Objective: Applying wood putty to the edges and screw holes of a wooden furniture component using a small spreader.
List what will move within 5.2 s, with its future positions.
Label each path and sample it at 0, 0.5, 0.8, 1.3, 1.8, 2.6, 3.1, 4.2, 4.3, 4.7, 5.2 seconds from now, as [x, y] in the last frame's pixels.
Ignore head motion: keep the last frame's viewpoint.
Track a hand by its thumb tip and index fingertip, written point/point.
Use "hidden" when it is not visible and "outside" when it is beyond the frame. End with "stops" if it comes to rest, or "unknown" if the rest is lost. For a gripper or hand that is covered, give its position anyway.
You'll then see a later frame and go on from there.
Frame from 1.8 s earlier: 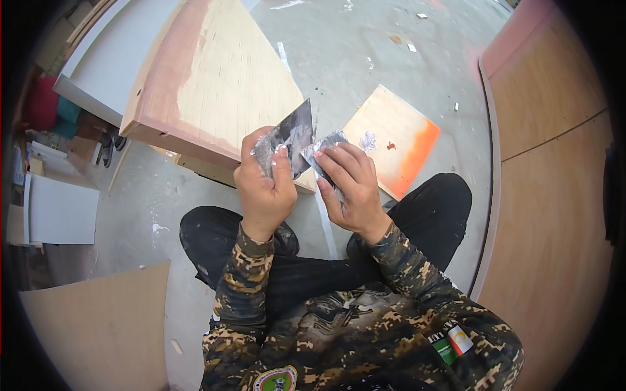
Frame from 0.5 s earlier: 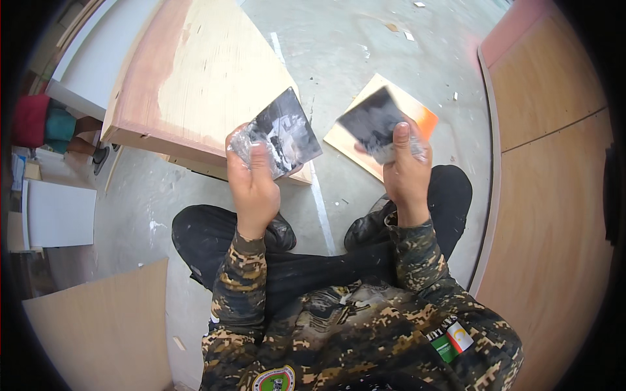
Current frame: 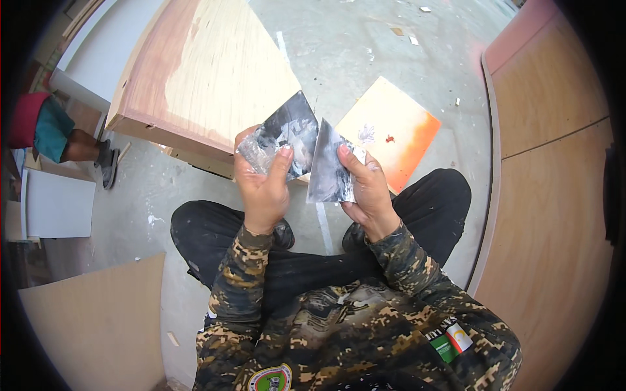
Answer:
putty-smeared metal scraper with wrapped grip: [282, 140] [310, 150] [307, 152] [299, 153] [291, 142] [325, 202] [305, 166] [273, 164] [274, 163] [269, 163] [283, 173]
dark metal putty spreader: [332, 166] [369, 132] [358, 143] [350, 153] [369, 185] [374, 175] [350, 193] [483, 242] [438, 255] [427, 251] [412, 217]
left hand: [287, 149]/[270, 128] [304, 152]/[297, 135] [305, 157]/[292, 143] [301, 158]/[285, 143] [294, 147]/[281, 133] [319, 202]/[319, 182] [301, 169]/[289, 157] [267, 164]/[258, 153] [267, 162]/[258, 150] [266, 160]/[255, 148] [270, 171]/[268, 163]
right hand: [346, 145]/[335, 142] [390, 138]/[383, 122] [353, 152]/[355, 136] [339, 164]/[335, 156] [373, 180]/[366, 171] [386, 171]/[379, 161] [354, 193]/[349, 189] [478, 237]/[478, 229] [445, 249]/[446, 249] [428, 249]/[428, 247] [419, 195]/[419, 185]

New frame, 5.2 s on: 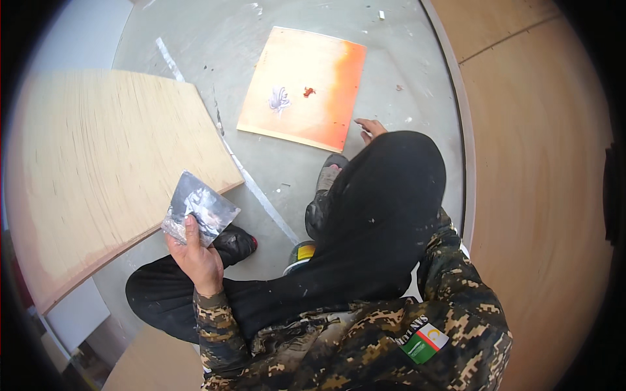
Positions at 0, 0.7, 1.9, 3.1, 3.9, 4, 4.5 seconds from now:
putty-smeared metal scraper with wrapped grip: [200, 210] [206, 220] [207, 203] [169, 218] [182, 218] [183, 217] [181, 211]
dark metal putty spreader: [364, 158] [307, 118] [200, 219] [313, 104] [308, 107] [308, 106] [302, 105]
left hand: [186, 218]/[181, 208] [194, 227]/[186, 215] [192, 212]/[198, 193] [153, 235]/[151, 210] [160, 237]/[160, 214] [161, 237]/[161, 213] [161, 224]/[165, 199]
right hand: [362, 135]/[358, 123] [308, 126]/[300, 115] [232, 221]/[168, 219] [323, 114]/[315, 105] [311, 116]/[310, 105] [311, 114]/[311, 104] [300, 105]/[299, 98]

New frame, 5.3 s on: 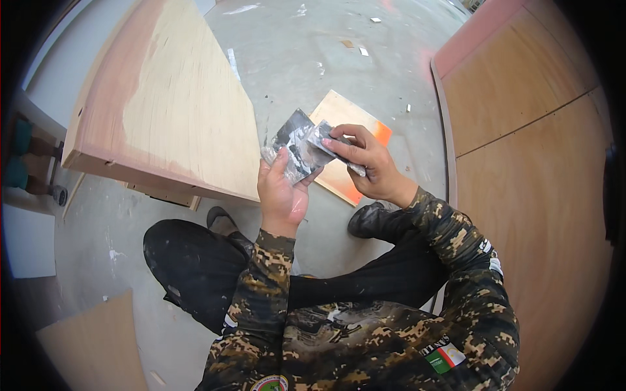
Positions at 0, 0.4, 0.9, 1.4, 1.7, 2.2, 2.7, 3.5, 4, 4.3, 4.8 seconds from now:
putty-smeared metal scraper with wrapped grip: [296, 147] [292, 144] [294, 144] [295, 147] [299, 146] [299, 146] [291, 144] [300, 144] [274, 138] [280, 140] [315, 149]
dark metal putty spreader: [333, 145] [357, 131] [345, 132] [347, 137] [346, 133] [350, 134] [345, 136] [343, 134] [370, 119] [345, 156] [393, 106]
left hand: [284, 150]/[286, 137] [275, 150]/[271, 133] [285, 148]/[276, 133] [280, 146]/[278, 135] [285, 150]/[279, 135] [285, 148]/[282, 136] [283, 150]/[275, 133] [291, 148]/[283, 136] [260, 149]/[250, 135] [269, 154]/[257, 141] [299, 154]/[297, 139]
right hand: [349, 161]/[325, 141] [365, 152]/[346, 130] [363, 162]/[336, 145] [363, 164]/[339, 145] [368, 164]/[338, 146] [367, 161]/[341, 145] [366, 166]/[346, 152] [367, 163]/[348, 148] [378, 131]/[369, 117] [355, 150]/[346, 137] [399, 109]/[388, 95]

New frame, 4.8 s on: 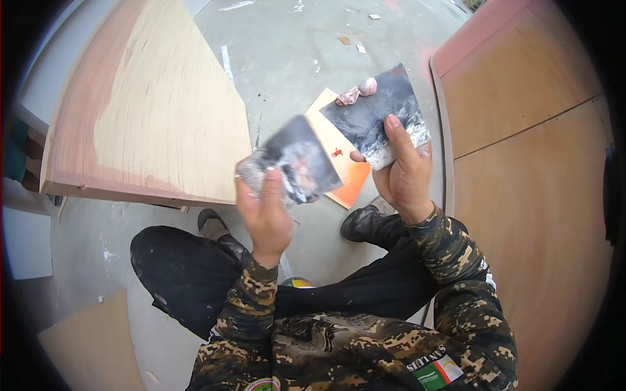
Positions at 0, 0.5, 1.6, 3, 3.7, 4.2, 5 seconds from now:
putty-smeared metal scraper with wrapped grip: [291, 164] [275, 161] [282, 160] [285, 165] [268, 159] stops
dark metal putty spreader: [379, 115] [334, 154] [334, 145] [336, 155] [325, 152] [347, 144] [340, 134]
left hand: [272, 171]/[272, 152] [261, 169]/[257, 159] [265, 164]/[265, 145] [275, 167]/[269, 154] [261, 165]/[253, 149] [255, 164]/[244, 149] [252, 162]/[243, 147]
right hand: [386, 119]/[374, 103] [331, 173]/[322, 142] [350, 172]/[324, 155] [360, 173]/[329, 162] [348, 183]/[317, 167] [363, 162]/[342, 139] [356, 160]/[340, 135]

